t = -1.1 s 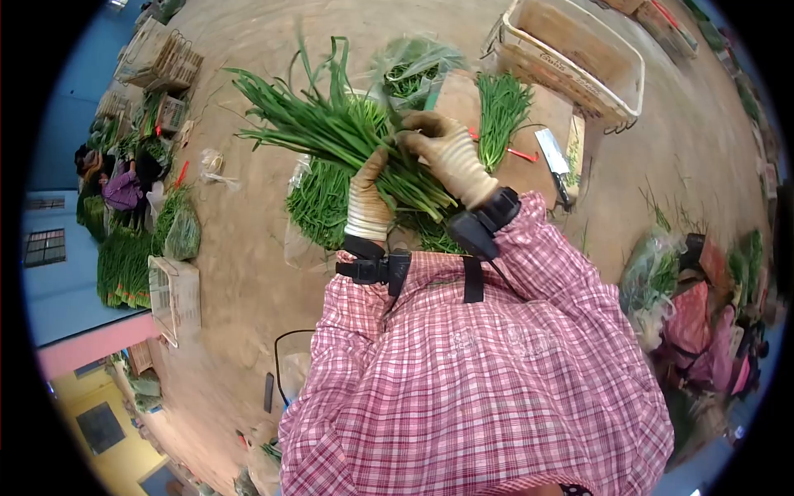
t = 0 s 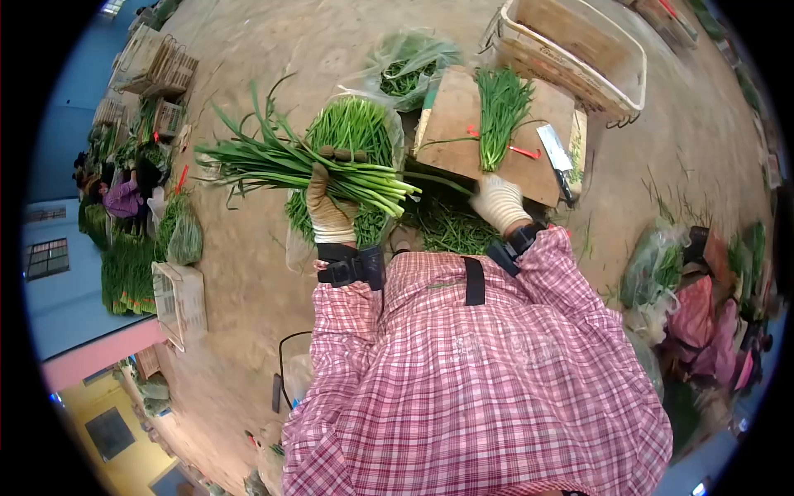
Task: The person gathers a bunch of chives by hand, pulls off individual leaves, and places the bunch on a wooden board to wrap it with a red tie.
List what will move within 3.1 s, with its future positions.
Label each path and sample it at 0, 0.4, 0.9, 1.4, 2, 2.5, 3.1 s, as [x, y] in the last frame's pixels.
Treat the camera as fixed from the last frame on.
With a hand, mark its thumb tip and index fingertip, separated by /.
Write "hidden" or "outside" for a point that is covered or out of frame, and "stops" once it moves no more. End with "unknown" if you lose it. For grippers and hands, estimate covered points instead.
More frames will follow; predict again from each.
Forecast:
bunch of green chives: [304, 166] [329, 162] [387, 118] [411, 149] [439, 173] [419, 162] [386, 145]
left hand: [317, 166]/[319, 137] [336, 159]/[353, 135] [361, 143]/[399, 124] [439, 162]/[446, 165] [456, 198]/[458, 185] [437, 198]/[437, 182] [415, 164]/[411, 153]
right hand: [466, 190]/[477, 185] [426, 171]/[427, 166] [419, 206]/[417, 195] [445, 211]/[436, 212] [469, 192]/[482, 189] [488, 225]/[495, 225] [492, 217]/[492, 218]

